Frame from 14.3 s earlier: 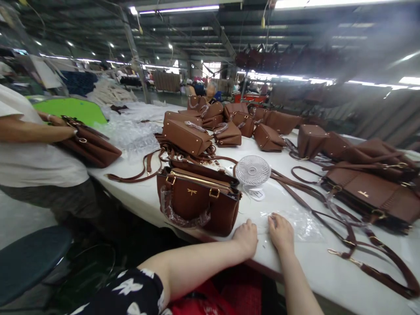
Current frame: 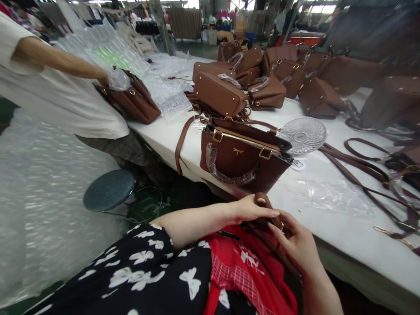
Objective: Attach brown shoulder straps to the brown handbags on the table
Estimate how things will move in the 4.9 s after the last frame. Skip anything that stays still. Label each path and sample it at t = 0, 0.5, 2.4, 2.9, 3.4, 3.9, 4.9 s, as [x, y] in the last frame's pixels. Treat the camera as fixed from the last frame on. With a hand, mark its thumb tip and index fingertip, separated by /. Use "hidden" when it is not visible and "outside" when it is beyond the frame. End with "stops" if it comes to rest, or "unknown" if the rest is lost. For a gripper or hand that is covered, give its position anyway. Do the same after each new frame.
brown shoulder strap with gold clasps: [269, 226] [272, 223] [336, 265] [307, 251] [320, 252] [303, 229] [287, 229]
left hand: [282, 214]/[275, 215] [267, 191]/[262, 210] [234, 188]/[221, 194] [235, 210]/[228, 210] [316, 284]/[322, 251] [294, 241]/[299, 217] [290, 233]/[300, 229]
right hand: [272, 225]/[271, 212] [282, 232]/[280, 230] [381, 259]/[385, 257] [370, 256]/[367, 256] [334, 268]/[335, 252] [304, 248]/[309, 232] [304, 238]/[303, 228]

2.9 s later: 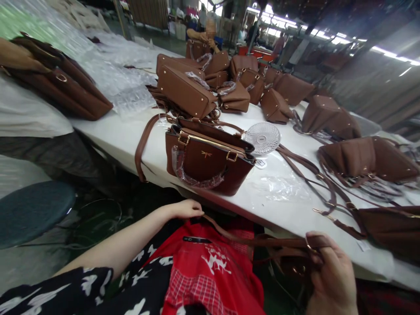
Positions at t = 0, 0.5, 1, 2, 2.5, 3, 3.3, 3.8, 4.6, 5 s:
brown shoulder strap with gold clasps: [269, 242] [278, 243] [265, 224] [253, 226] [255, 226] [261, 226] [260, 224] [269, 225] [269, 232] [269, 229]
left hand: [206, 214]/[199, 216] [276, 273]/[280, 241] [259, 236]/[262, 212] [256, 229]/[263, 224] [250, 223]/[254, 224] [240, 201]/[241, 202] [240, 191]/[241, 203] [231, 198]/[229, 199] [233, 213]/[222, 216] [227, 210]/[219, 212]
right hand: [311, 236]/[309, 236] [288, 254]/[288, 239] [267, 241]/[270, 225] [266, 232]/[266, 222] [265, 232]/[266, 224] [287, 237]/[286, 229] [287, 235]/[288, 229] [302, 237]/[303, 233] [301, 232]/[303, 230] [304, 235]/[308, 232]

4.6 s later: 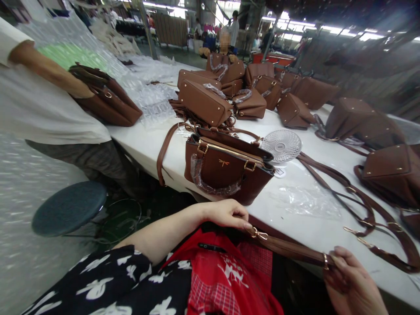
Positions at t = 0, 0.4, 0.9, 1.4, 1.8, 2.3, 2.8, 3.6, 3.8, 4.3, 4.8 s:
brown shoulder strap with gold clasps: [292, 250] [292, 246] [272, 246] [272, 234] [276, 238] [271, 237] [274, 238] [284, 242] [280, 231] [251, 201] [256, 229]
left hand: [251, 225]/[239, 227] [244, 220]/[235, 221] [264, 256]/[268, 235] [275, 248]/[274, 239] [265, 243]/[263, 236] [265, 247]/[263, 239] [259, 242]/[253, 233] [259, 236]/[252, 239] [259, 217]/[254, 226] [249, 196]/[248, 203] [259, 236]/[254, 232]
right hand: [332, 255]/[334, 252] [336, 259]/[341, 256] [294, 248]/[295, 243] [280, 240]/[281, 231] [291, 241]/[286, 228] [275, 244]/[271, 249] [310, 250]/[300, 255] [353, 249]/[342, 255] [310, 244]/[307, 226] [255, 240]/[249, 235] unknown

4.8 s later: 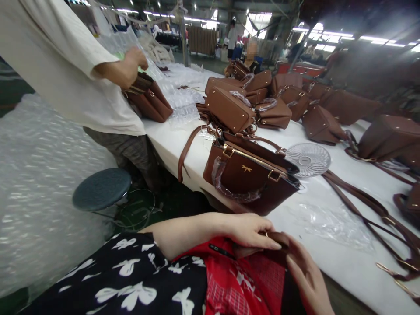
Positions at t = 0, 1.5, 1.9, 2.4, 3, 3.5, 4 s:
brown shoulder strap with gold clasps: [276, 242] [286, 258] [288, 256] [283, 258] [273, 241] [264, 252] [271, 250]
left hand: [279, 249]/[273, 245] [257, 233]/[262, 238] [257, 253]/[251, 238] [256, 245]/[249, 253] [231, 192]/[239, 202] [234, 207]/[234, 215] [236, 228]/[231, 232]

